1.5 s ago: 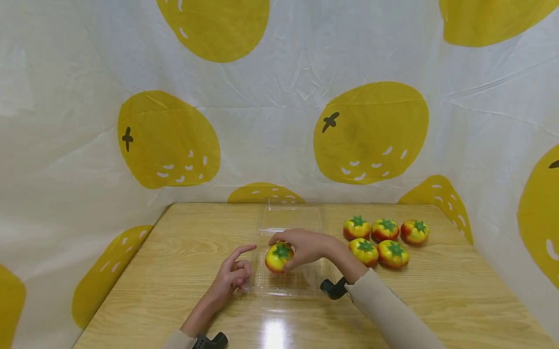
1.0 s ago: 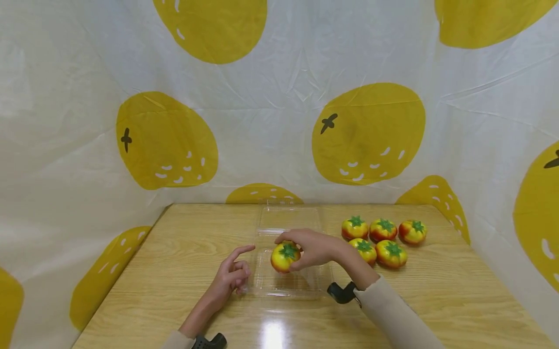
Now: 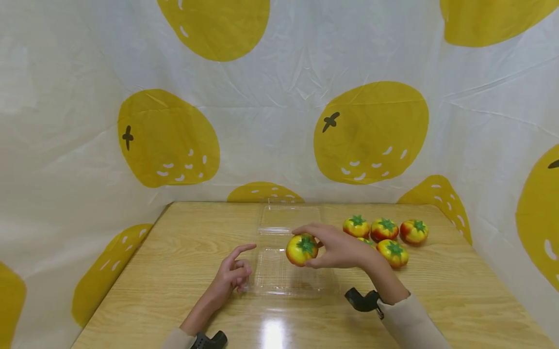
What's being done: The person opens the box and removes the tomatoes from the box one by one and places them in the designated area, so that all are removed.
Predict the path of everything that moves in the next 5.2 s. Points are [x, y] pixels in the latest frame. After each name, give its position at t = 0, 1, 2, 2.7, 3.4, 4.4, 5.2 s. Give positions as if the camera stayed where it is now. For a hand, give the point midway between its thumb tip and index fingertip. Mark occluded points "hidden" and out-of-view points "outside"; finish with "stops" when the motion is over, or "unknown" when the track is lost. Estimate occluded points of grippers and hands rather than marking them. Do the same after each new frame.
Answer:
yellow-red tomato with green top: [301, 250] [317, 245] [331, 237] [345, 231] [361, 229] [378, 227] [391, 227]
right hand: [304, 251] [324, 245] [338, 237] [352, 231] [368, 228] [385, 226] [398, 226]

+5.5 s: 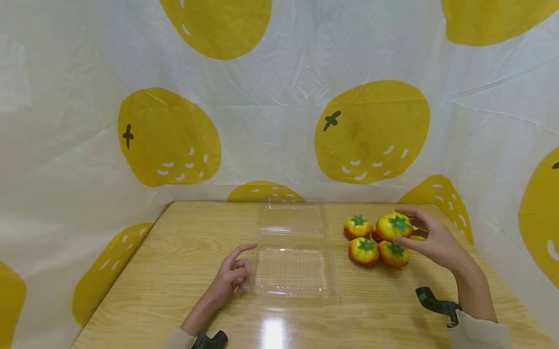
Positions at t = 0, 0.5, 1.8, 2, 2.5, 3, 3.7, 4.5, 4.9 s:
yellow-red tomato with green top: [394, 227] [400, 228] [422, 237] [424, 240] [427, 246] [428, 252] stops
right hand: [401, 226] [409, 226] [431, 235] [433, 238] [437, 245] [436, 250] stops

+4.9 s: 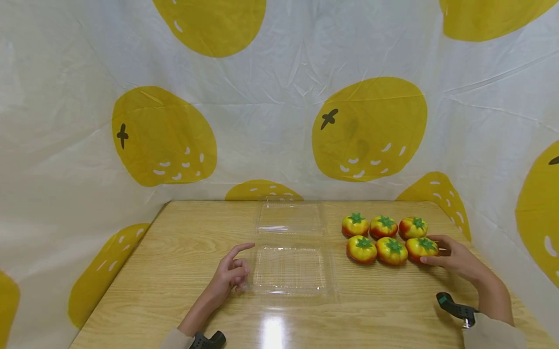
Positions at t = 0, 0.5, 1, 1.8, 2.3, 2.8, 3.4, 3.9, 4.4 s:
right hand: [433, 248] [434, 248] [435, 250] [437, 249] [437, 247] [439, 233] [429, 225] [422, 223] [412, 224]

